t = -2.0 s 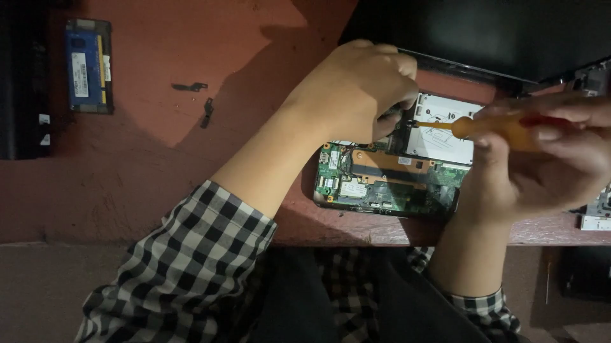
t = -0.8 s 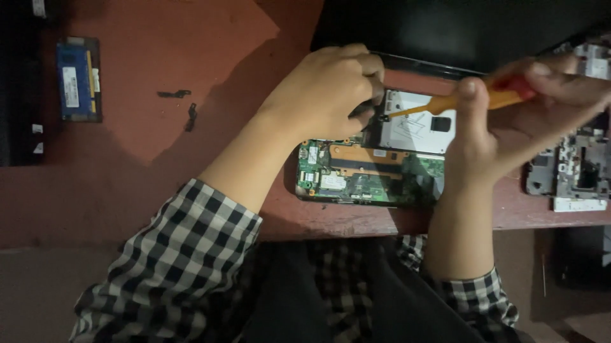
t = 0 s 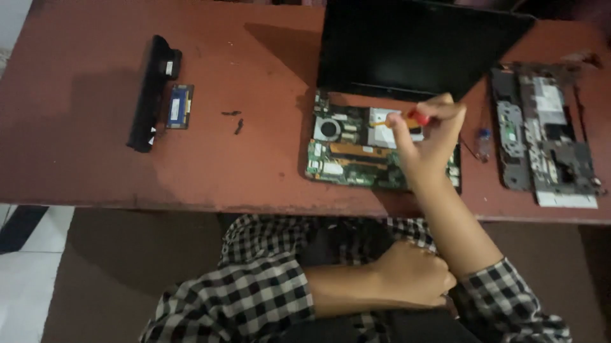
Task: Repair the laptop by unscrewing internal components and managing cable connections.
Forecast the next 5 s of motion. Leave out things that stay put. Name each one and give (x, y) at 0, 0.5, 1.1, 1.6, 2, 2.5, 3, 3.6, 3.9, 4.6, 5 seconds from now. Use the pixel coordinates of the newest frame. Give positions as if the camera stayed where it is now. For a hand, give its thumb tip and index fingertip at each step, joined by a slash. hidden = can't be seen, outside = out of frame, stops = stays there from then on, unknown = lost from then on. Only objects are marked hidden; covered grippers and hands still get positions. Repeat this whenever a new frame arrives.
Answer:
yellow screwdriver with red cap: (403, 121) (439, 164) (477, 190) (478, 187) (506, 185) (434, 215) (427, 219) (424, 217) (422, 216) (419, 217) (426, 219)
left hand: (448, 299)/(432, 290) (503, 294)/(491, 300) (226, 125)/(228, 113) (230, 114)/(235, 125) (261, 108)/(261, 109) (363, 161)/(359, 151) (355, 177)/(340, 162) (355, 175)/(336, 163) (351, 176)/(330, 162) (361, 180)/(340, 169) (358, 167)/(337, 163)
right hand: (394, 116)/(423, 115) (446, 170)/(473, 174) (487, 203)/(504, 214) (483, 195)/(504, 207) (482, 203)/(497, 212) (462, 227)/(472, 242) (453, 234)/(464, 238) (457, 228)/(466, 246) (454, 225)/(466, 245) (439, 228)/(459, 243) (464, 235)/(476, 249)

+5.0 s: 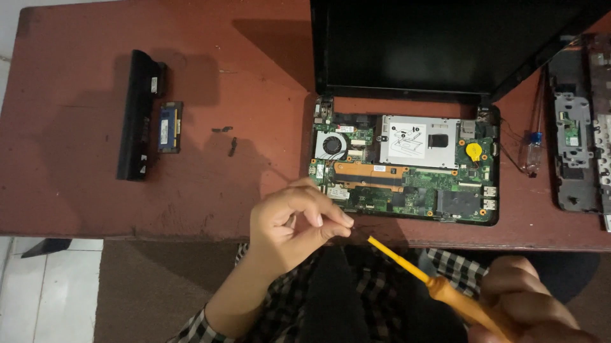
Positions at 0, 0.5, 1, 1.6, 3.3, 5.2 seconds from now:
yellow screwdriver with red cap: (439, 289) (433, 290) (430, 288) (436, 281) (597, 168) (522, 100)
left hand: (349, 228)/(321, 226) (348, 231)/(312, 231) (347, 227)/(313, 230) (348, 231)/(322, 236) (386, 173)/(394, 135) (423, 179)/(423, 118)
right hand: (487, 325)/(504, 340) (471, 319)/(489, 333) (461, 309)/(491, 330) (468, 304)/(504, 319) (604, 176)/outside (527, 97)/(514, 110)

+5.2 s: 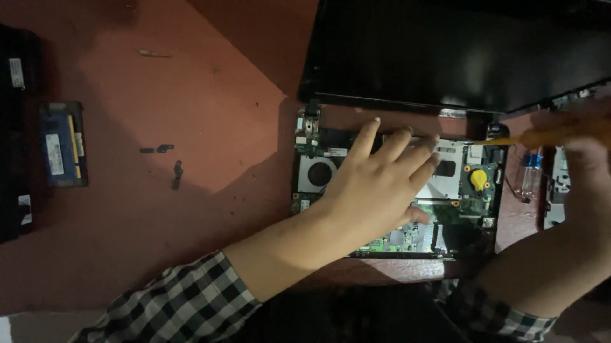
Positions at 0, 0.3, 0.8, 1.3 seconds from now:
yellow screwdriver with red cap: (546, 137) (547, 145) (543, 148) (545, 150)
left hand: (426, 221)/(435, 152) (424, 229)/(434, 156) (426, 232)/(436, 152) (427, 234)/(435, 155)
right hand: (562, 144)/(527, 140) outside/(555, 134) (601, 161)/(581, 177) (583, 179)/(533, 149)

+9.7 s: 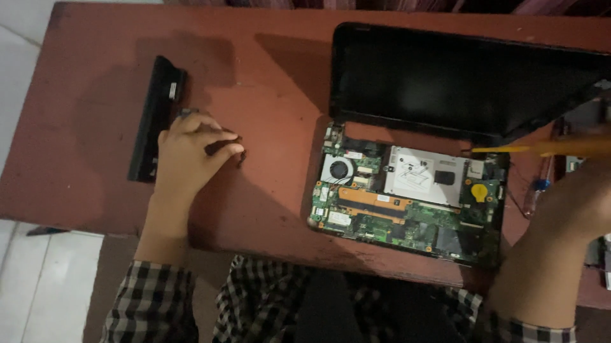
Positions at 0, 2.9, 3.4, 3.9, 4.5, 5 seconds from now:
yellow screwdriver with red cap: (546, 148) hidden outside outside (536, 142) (531, 149)
left hand: (240, 148)/(233, 138) outside (388, 337)/(381, 324) (412, 217)/(428, 171) (421, 200)/(425, 163) (420, 202)/(423, 163)

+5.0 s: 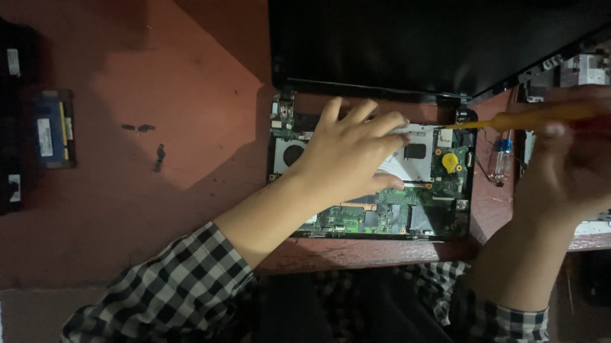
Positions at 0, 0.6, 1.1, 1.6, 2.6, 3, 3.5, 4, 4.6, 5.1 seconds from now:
yellow screwdriver with red cap: (520, 120) (513, 116) (513, 106) (507, 109) (511, 113) (506, 102) (535, 106) (533, 149) (556, 130) (577, 112)
left hand: (398, 187)/(397, 142) (396, 187)/(401, 140) (395, 186)/(401, 139) (397, 187)/(401, 138) (392, 183)/(399, 141) (397, 186)/(399, 139) (403, 188)/(419, 139) (377, 205)/(379, 200) (411, 181)/(396, 146) (415, 186)/(394, 162)
right hand: (557, 121)/(563, 108) (553, 113)/(552, 93) (575, 102)/(567, 83) (576, 96)/(558, 63) (582, 106)/(566, 86) (568, 94)/(557, 67) (543, 108)/(521, 101) (548, 176)/(493, 151) (490, 124)/(497, 98) (574, 102)/(571, 82)

